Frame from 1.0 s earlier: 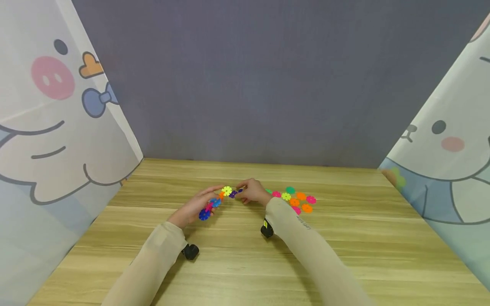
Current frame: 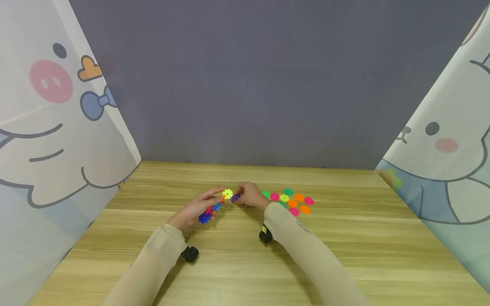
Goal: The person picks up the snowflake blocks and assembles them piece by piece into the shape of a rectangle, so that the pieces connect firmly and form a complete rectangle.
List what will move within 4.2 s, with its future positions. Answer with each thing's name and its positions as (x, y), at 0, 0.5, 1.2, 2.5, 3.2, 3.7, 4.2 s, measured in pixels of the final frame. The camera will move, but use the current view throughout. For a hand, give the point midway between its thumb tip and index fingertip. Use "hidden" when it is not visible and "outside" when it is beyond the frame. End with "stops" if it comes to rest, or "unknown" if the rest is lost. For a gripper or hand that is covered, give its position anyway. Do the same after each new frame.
multicolored snowflake block chain: (217, 206) (220, 206) (228, 207) (227, 210) (227, 210) (225, 210) (221, 210)
purple snowflake block: (236, 197) (244, 198) (249, 194) (247, 196) (245, 195) (243, 194) (238, 190)
left hand: (220, 195) (224, 196) (235, 197) (235, 201) (235, 201) (231, 201) (228, 199)
right hand: (234, 203) (245, 198) (250, 195) (248, 197) (245, 197) (245, 195) (245, 192)

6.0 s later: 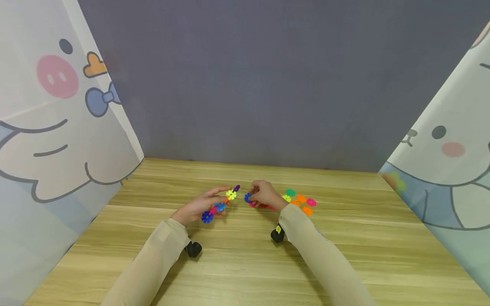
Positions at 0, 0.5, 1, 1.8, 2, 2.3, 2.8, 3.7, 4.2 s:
blue snowflake block: (248, 198) (248, 190) (249, 187) (247, 190) stops
right hand: (247, 200) (249, 191) (250, 187) (247, 190) stops

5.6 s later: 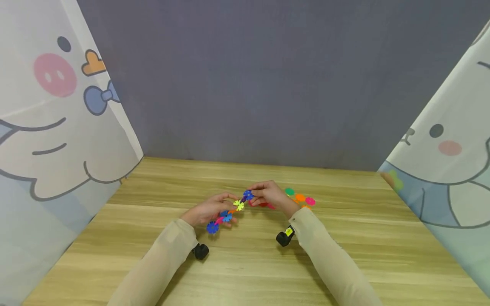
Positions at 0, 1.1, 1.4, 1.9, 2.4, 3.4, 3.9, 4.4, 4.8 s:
multicolored snowflake block chain: (227, 217) (232, 212) (231, 212) (230, 213) (230, 211) (234, 211) (238, 210) stops
purple snowflake block: (243, 200) (235, 193) (235, 194) (234, 194) (233, 193) (237, 193) (240, 192) stops
blue snowflake block: (248, 196) (236, 186) (236, 186) (235, 187) (234, 185) (237, 186) (241, 186) stops
pink snowflake block: (252, 202) (252, 202) (252, 202) (252, 202) (254, 202) (256, 193) (255, 187) stops
left hand: (236, 206) (231, 196) (232, 196) (231, 195) (230, 194) (234, 194) (238, 193) stops
right hand: (248, 193) (253, 199) (252, 202) (252, 205) (254, 205) (258, 195) (257, 190) stops

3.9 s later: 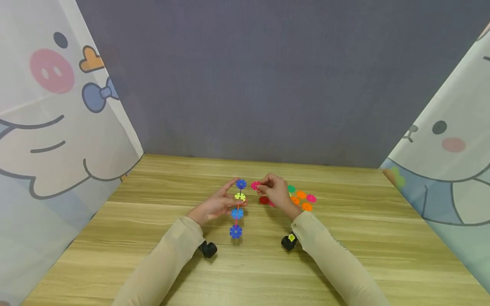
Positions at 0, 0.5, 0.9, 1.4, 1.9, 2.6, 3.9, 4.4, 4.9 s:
pink snowflake block: (256, 185) (254, 185) (253, 185) (252, 182) (252, 184) (250, 186) (246, 186) (241, 187) (243, 191)
right hand: (258, 188) (256, 188) (255, 189) (254, 186) (253, 187) (263, 194) (264, 202) (263, 201) (264, 197)

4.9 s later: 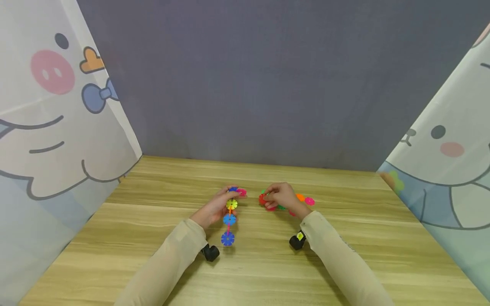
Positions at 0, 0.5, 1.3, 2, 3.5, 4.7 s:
multicolored snowflake block chain: (230, 214) (229, 215) (235, 214) (236, 215) (236, 215) (239, 222)
blue snowflake block: (233, 190) (231, 190) (236, 188) (236, 187) (236, 187) (233, 200)
red snowflake block: (263, 199) (259, 197) (255, 189) (252, 189) (251, 189) (247, 193)
right hand: (263, 199) (260, 196) (257, 190) (255, 189) (253, 190) (266, 200)

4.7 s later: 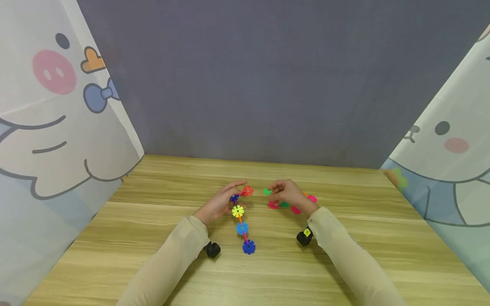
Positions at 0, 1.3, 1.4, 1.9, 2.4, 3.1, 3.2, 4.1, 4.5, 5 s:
pink snowflake block: (273, 205) (273, 204) (273, 204) (273, 203) (270, 201) (263, 191) (262, 189) (257, 189) stops
right hand: (268, 198) (271, 209) (272, 208) (273, 203) (271, 201) (264, 191) (263, 190) (257, 191) stops

